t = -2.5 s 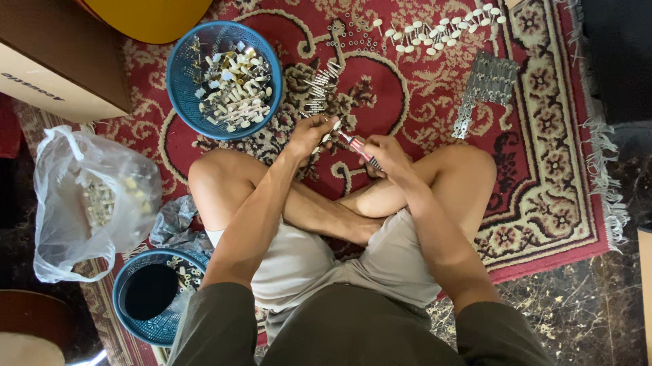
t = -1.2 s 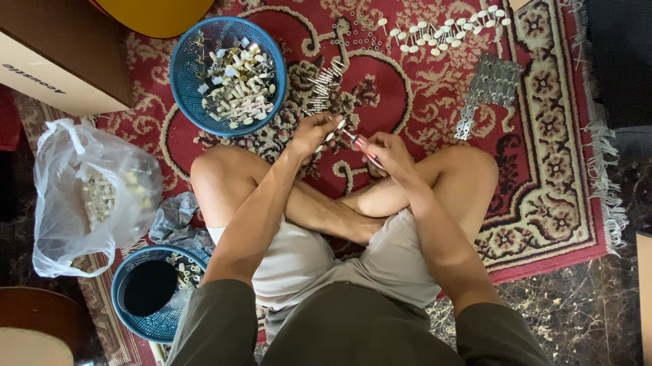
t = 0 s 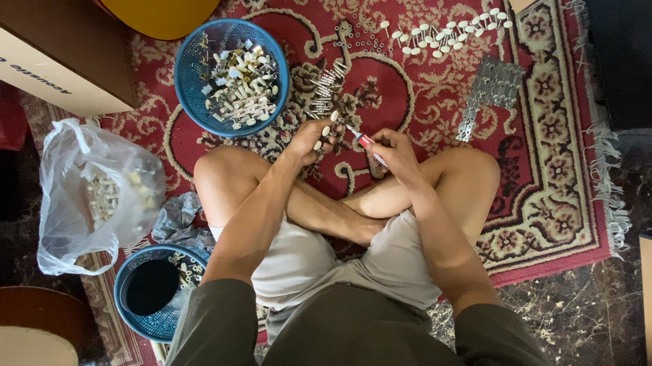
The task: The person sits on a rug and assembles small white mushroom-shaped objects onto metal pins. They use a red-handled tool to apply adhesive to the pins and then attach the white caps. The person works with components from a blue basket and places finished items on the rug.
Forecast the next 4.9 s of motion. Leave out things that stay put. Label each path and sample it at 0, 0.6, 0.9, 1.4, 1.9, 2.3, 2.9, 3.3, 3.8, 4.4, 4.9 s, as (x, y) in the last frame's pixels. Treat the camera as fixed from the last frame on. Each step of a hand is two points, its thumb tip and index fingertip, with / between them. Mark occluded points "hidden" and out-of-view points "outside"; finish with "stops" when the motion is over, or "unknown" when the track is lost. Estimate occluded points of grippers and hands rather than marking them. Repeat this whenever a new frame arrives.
red flag-patterned screwdriver: (368, 144) (358, 165) stops
metal guitar tuner strip with cream knobs: (331, 133) (334, 132) (336, 136) (342, 139) (342, 139) (339, 137) (331, 125) (330, 125) (335, 132) (310, 106) (307, 99)
cream-headed tuning peg: (334, 116) (335, 115) (342, 120) (350, 123) (348, 122) (343, 120) (322, 103) (317, 100) (326, 111) (293, 81) (286, 74)
small metal tuner post: hidden hidden hidden hidden hidden hidden hidden hidden (345, 116) (348, 118) (330, 112)
left hand: (336, 115)/(337, 124) (337, 114)/(339, 125) (343, 115)/(344, 126) (346, 117)/(348, 127) (345, 117)/(347, 130) (330, 113)/(337, 126) (327, 105)/(333, 118) (326, 102)/(333, 116) (341, 111)/(343, 123) (297, 80)/(314, 94) (300, 85)/(310, 87)
right hand: (366, 147)/(366, 142) (347, 137)/(348, 134) (341, 128)/(346, 128) (347, 129)/(351, 132) (344, 131)/(347, 132) (341, 128)/(345, 130) (358, 65)/(361, 62) (360, 62)/(362, 60) (344, 125)/(342, 119) (352, 122)/(349, 116) (323, 118)/(327, 115)

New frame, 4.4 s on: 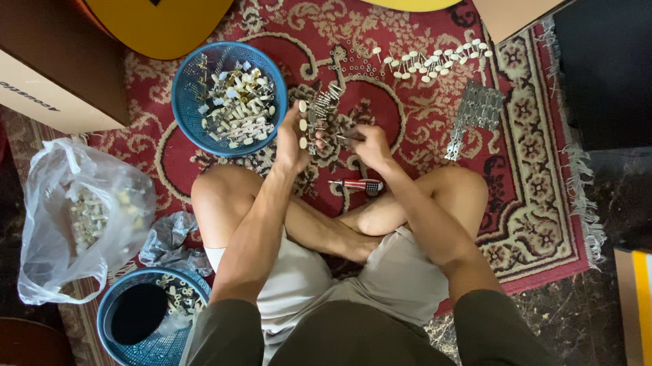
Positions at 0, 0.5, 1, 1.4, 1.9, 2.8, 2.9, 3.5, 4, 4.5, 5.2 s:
red flag-patterned screwdriver: (358, 184) (358, 184) (358, 184) (358, 184) (358, 184) (358, 184) (358, 184) (367, 152) (361, 142) (362, 144) (361, 149)
metal guitar tuner strip with cream knobs: (311, 127) (306, 120) (323, 127) (334, 143) (336, 145) (332, 120) (331, 120) (328, 115) (328, 122) (333, 121) (340, 126)
cream-headed tuning peg: (303, 106) (295, 98) (325, 115) (349, 129) (367, 116) (425, 74) stops
small metal tuner post: (343, 137) (325, 131) hidden hidden hidden hidden hidden hidden hidden hidden hidden
left hand: (299, 102)/(314, 116) (300, 106)/(310, 108) (320, 112)/(327, 118) (338, 140)/(347, 143) (341, 145)/(345, 141) (327, 117)/(336, 124) (329, 124)/(338, 125) (329, 125)/(328, 116) (335, 133)/(329, 112) (336, 132)/(331, 111) (336, 137)/(343, 123)
right hand: (347, 142)/(345, 136) (319, 137)/(323, 134) (353, 126)/(351, 118) (339, 133)/(348, 127) (364, 122)/(361, 121) (408, 83)/(416, 86) (407, 80)/(416, 84) (365, 165)/(369, 162) (364, 150)/(358, 131) (362, 147)/(356, 130) (354, 157)/(352, 136)

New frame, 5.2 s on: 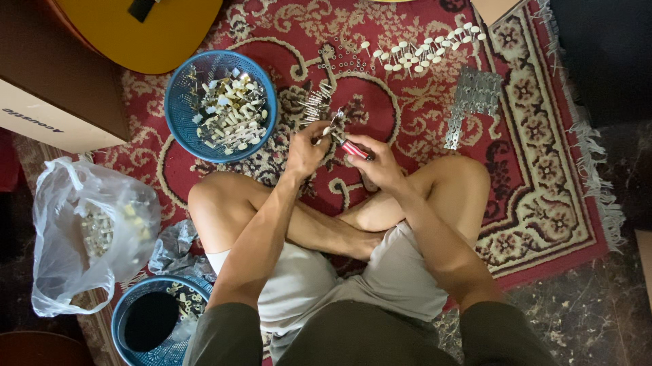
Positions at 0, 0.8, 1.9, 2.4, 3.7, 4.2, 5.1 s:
red flag-patterned screwdriver: (354, 148) (357, 160) (351, 150) (344, 127) (334, 131) stops
metal guitar tuner strip with cream knobs: (332, 126) (334, 138) (330, 128) (328, 144) stops
left hand: (329, 138)/(334, 124) (334, 148)/(340, 147) (328, 140)/(333, 145) (336, 135)/(339, 135) (331, 141)/(340, 139) (333, 143)/(340, 145) (333, 143)/(339, 145)
right hand: (348, 156)/(344, 135) (350, 156)/(344, 144) (349, 173)/(351, 147) (336, 128)/(341, 107) (342, 127)/(340, 114) (336, 131)/(342, 116) (341, 129)/(343, 117)

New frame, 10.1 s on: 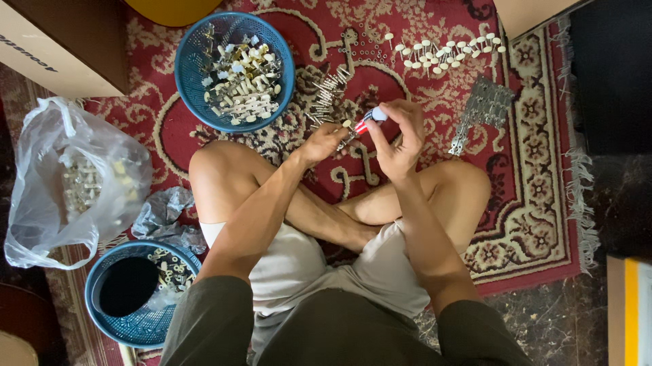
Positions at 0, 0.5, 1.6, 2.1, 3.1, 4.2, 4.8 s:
right hand: (371, 120)/(381, 104) (373, 124)/(381, 106) (367, 124)/(378, 109) (368, 124)/(381, 107) (372, 124)/(381, 105) (365, 127)/(374, 112) (362, 125)/(371, 112)

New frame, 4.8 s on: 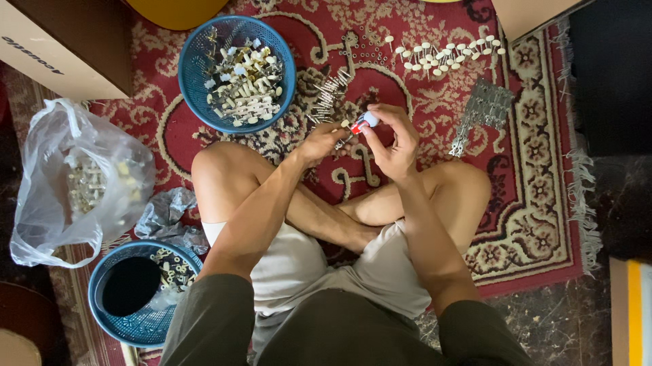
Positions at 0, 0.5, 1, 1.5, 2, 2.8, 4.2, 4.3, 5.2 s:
red flag-patterned screwdriver: (362, 123) (382, 127) (376, 143) (369, 158) stops
metal guitar tuner strip with cream knobs: (343, 137) (345, 119) (321, 84) (318, 85) (339, 102) (344, 124) (342, 117) (345, 124) (345, 130)
left hand: (351, 135)/(355, 135) (343, 125)/(348, 128) (315, 91)/(321, 96) (313, 93)/(320, 95) (340, 109)/(343, 115) (344, 125)/(348, 131) (342, 117)/(350, 117) (348, 122)/(356, 125) (356, 135)/(356, 131)
right hand: (362, 125)/(370, 112) (393, 115)/(400, 102) (343, 151)/(349, 146) (322, 138)/(325, 135) (352, 113)/(350, 108) (350, 126)/(352, 125) (355, 101)/(354, 98) (351, 114)/(351, 107) (351, 120)/(350, 122)

